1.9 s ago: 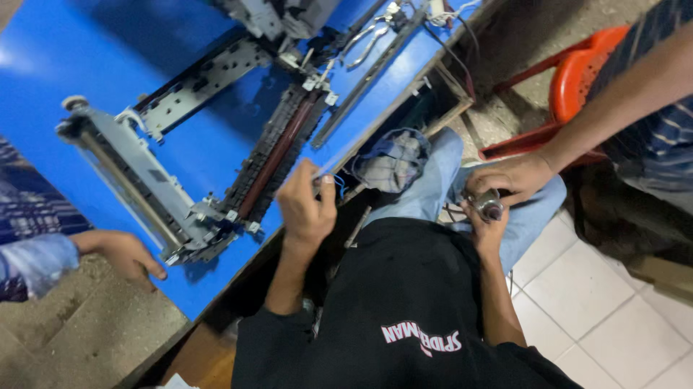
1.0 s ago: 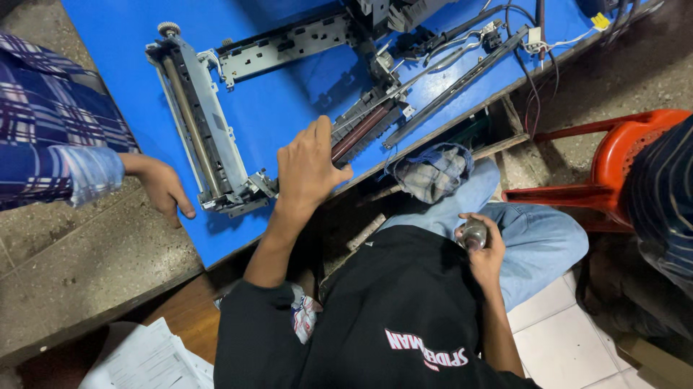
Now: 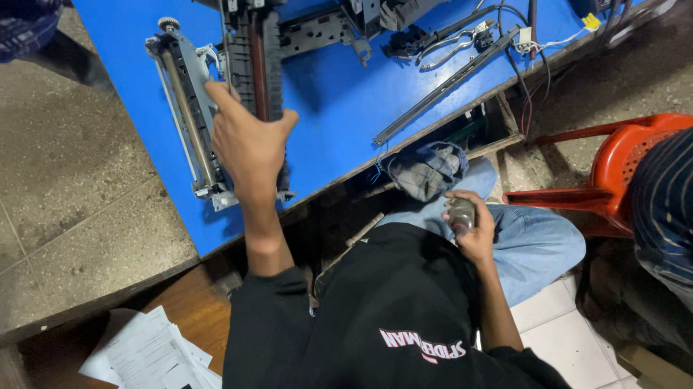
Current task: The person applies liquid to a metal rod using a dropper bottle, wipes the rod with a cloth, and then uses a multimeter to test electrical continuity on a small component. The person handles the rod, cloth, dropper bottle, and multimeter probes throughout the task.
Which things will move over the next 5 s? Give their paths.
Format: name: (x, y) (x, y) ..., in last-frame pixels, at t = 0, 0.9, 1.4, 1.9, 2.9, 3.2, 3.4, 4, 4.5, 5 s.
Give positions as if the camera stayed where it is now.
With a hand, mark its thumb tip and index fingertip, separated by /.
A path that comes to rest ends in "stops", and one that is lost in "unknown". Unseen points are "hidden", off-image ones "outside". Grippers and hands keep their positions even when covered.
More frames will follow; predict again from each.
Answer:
dropper bottle with red nozzle: (461, 215) (385, 158) (419, 113) (509, 125) (453, 160) (438, 160) (427, 162) (309, 195) (289, 194) (293, 199)
thin flat metal rod: (338, 73) (264, 32) (277, 74) (377, 136) (372, 96) (368, 104) (358, 112) stops
blue-grey checked cloth: (428, 171) (428, 171) (428, 171) (428, 171) (428, 171) (428, 171) (428, 171) (428, 171) (454, 177) (453, 191)
black printer assembly with red roller: (253, 76) (278, 76) (281, 83) stops
left hand: (290, 111)/(233, 94) (302, 108)/(253, 87) (310, 108)/(292, 119) (346, 187)/(352, 175) (349, 160)/(340, 139) (347, 170)/(339, 151) (356, 193)/(346, 181) (324, 204)/(321, 185) (303, 203)/(302, 192) (321, 197)/(301, 190)
right hand: (442, 214)/(456, 195) (370, 150)/(388, 137) (395, 122)/(419, 99) (461, 113)/(490, 109) (441, 178)/(461, 150) (427, 178)/(444, 146) (421, 182)/(436, 146) (484, 178)/(497, 171) (502, 177)/(502, 184) (483, 200)/(483, 220)

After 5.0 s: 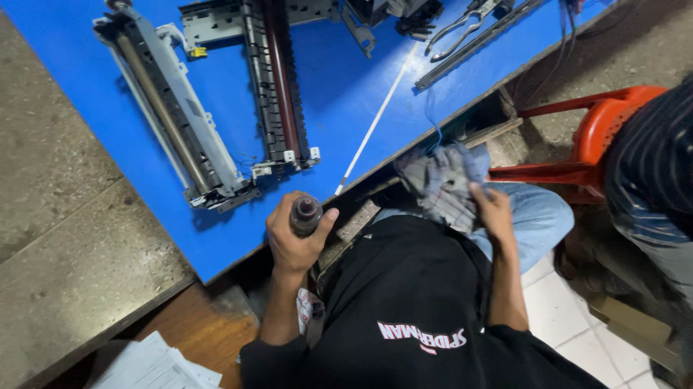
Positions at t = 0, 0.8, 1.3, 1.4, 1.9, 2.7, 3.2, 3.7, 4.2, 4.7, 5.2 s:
dropper bottle with red nozzle: (305, 215) (316, 207) (307, 204) (306, 220) (322, 199) (324, 196) (325, 193) (344, 226) (350, 243) stops
thin flat metal rod: (377, 119) (377, 119) (377, 119) (377, 119) (377, 119) (377, 119) (377, 119) (377, 119) (361, 121) stops
blue-grey checked cloth: (445, 182) (411, 173) (422, 168) (411, 176) (363, 172) (365, 158) (359, 161) (353, 172) (350, 172) (354, 166) (384, 136)
left hand: (336, 209)/(311, 203) (321, 224)/(303, 198) (320, 214)/(296, 195) (325, 217)/(297, 204) (331, 194)/(309, 193) (334, 192)/(311, 189) (335, 194)/(311, 186) (336, 210)/(332, 204) (334, 218)/(335, 217) (332, 218)/(334, 210) (332, 214)/(333, 216)
right hand: (472, 187)/(473, 206) (439, 172)/(441, 165) (447, 167)/(448, 162) (429, 174)/(430, 164) (370, 202)/(361, 191) (376, 190)/(369, 176) (374, 195)/(362, 182) (369, 200)/(359, 186) (371, 202)/(360, 188) (374, 196)/(368, 186) (407, 163)/(400, 153)

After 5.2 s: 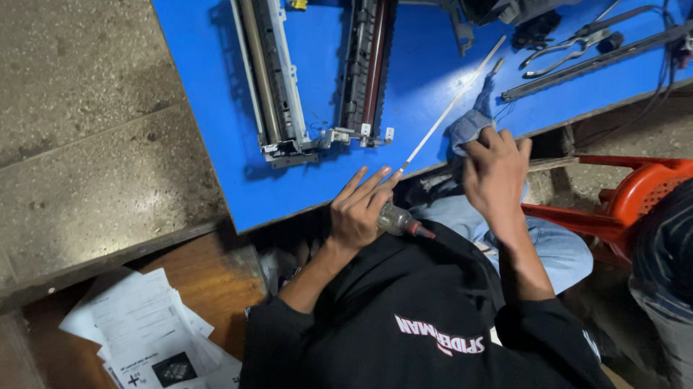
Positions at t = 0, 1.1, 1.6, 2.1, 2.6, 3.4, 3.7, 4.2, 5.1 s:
dropper bottle with red nozzle: (397, 221) (391, 229) (390, 229) (429, 152) (432, 137) (425, 208) (422, 209) stops
thin flat metal rod: (452, 105) (443, 129) (451, 125) (457, 119) (457, 119) (458, 124) (446, 129) (440, 133) (449, 121)
blue-grey checked cloth: (471, 128) (476, 116) (483, 114) (484, 112) (485, 110) (484, 113) (474, 116) (470, 116) (479, 108)
left hand: (390, 191)/(389, 194) (384, 198)/(380, 197) (383, 197)/(381, 193) (438, 165)/(412, 139) (437, 156)/(419, 127) (427, 211)/(414, 188) (415, 213)/(408, 190) (409, 214)/(406, 193) (398, 213)/(404, 197)
right hand: (471, 163)/(468, 151) (464, 152)/(466, 131) (473, 146)/(477, 124) (477, 143)/(479, 119) (476, 141)/(477, 116) (472, 146)/(476, 124) (465, 152)/(470, 135) (457, 152)/(465, 137) (468, 138)/(471, 122)

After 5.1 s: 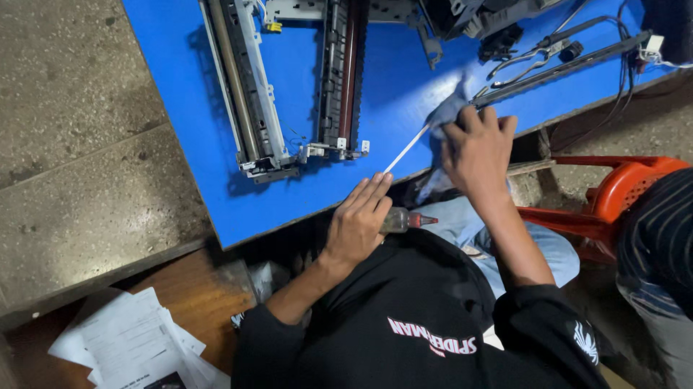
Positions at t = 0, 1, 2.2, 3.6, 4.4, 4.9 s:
dropper bottle with red nozzle: (400, 220) (396, 226) (353, 205) (305, 140) (344, 168) (314, 205)
thin flat metal rod: (421, 133) (426, 127) (416, 150) (390, 118) (408, 135) (404, 135)
blue-grey checked cloth: (447, 119) (450, 113) (461, 193) (465, 170) (475, 176) (501, 177)
black printer assembly with red roller: (342, 69) (342, 69) (342, 69) (340, 46) (333, 62) (333, 62)
grey printer assembly with tan roller: (245, 86) (245, 86) (245, 86) (240, 71) (239, 92) (239, 92)
left hand: (380, 224)/(384, 207) (386, 215)/(383, 207) (371, 207)/(357, 198) (328, 161)/(318, 142) (357, 187)/(344, 164) (297, 213)/(303, 190)
right hand: (440, 148)/(442, 133) (452, 123)/(455, 116) (481, 201)/(481, 188) (491, 157)/(473, 148) (510, 167)/(496, 155) (546, 167)/(535, 151)

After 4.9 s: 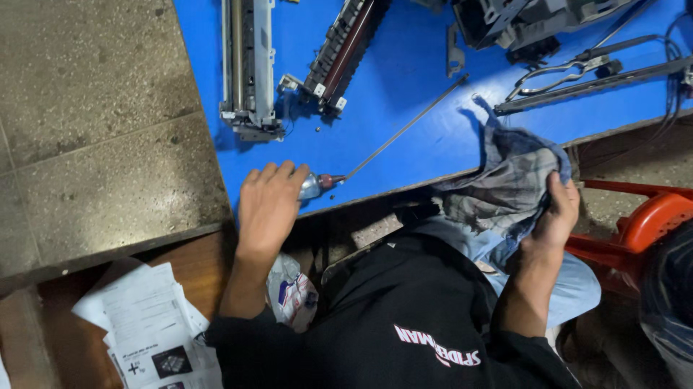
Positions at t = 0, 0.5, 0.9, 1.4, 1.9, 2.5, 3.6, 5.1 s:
dropper bottle with red nozzle: (313, 186) (321, 184) (316, 177) (357, 127) (407, 114) (413, 125) (421, 125) (425, 124)
thin flat metal rod: (406, 128) (406, 128) (406, 128) (406, 128) (430, 102) (437, 118) (437, 105) (437, 117)
blue-grey checked cloth: (507, 182) (503, 181) (499, 179) (469, 177) (384, 168) (393, 171) (398, 167) (390, 164)
left hand: (296, 191)/(304, 169) (306, 181)/(308, 173) (302, 183)/(309, 162) (371, 146)/(358, 123) (388, 139)/(395, 111) (390, 148)/(399, 121) (392, 138)/(407, 124) (402, 129)/(408, 118)
right hand: (554, 175)/(545, 157) (552, 178)/(543, 157) (544, 177)/(535, 160) (493, 180)/(487, 168) (369, 196)/(364, 168) (381, 200)/(374, 171) (387, 196)/(380, 170) (362, 189)/(382, 162)

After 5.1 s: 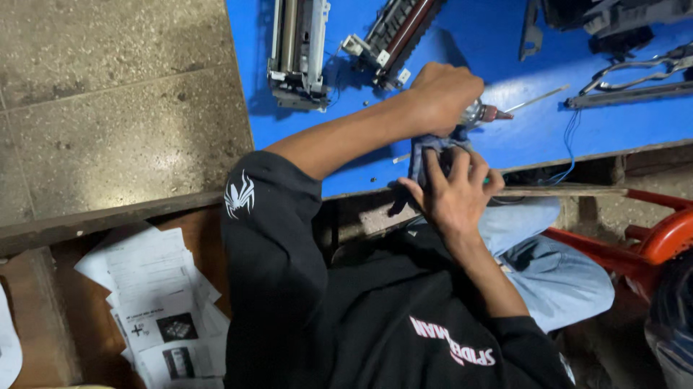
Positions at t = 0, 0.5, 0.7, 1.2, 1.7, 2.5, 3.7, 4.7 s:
dropper bottle with red nozzle: (475, 112) (474, 108) (475, 104) (474, 107) (475, 108) (542, 80) (477, 109) (495, 102)
thin flat metal rod: (509, 110) (490, 120) (490, 117) (487, 120) (501, 114) stops
blue-grey checked cloth: (433, 153) (420, 161) (425, 159) (435, 173) (486, 191) (568, 210) (562, 210) (558, 210)
left hand: (448, 116)/(458, 103) (439, 131)/(457, 101) (437, 130)/(454, 104) (438, 140)/(457, 102) (456, 145)/(469, 98) (543, 84)/(538, 71) (462, 126)/(472, 101) (479, 122)/(490, 94)
right hand: (397, 176)/(424, 150) (383, 193)/(409, 157) (377, 200)/(411, 155) (417, 200)/(418, 189) (540, 203)/(524, 188) (649, 253)/(636, 229) (633, 253)/(615, 239) (628, 254)/(614, 240)

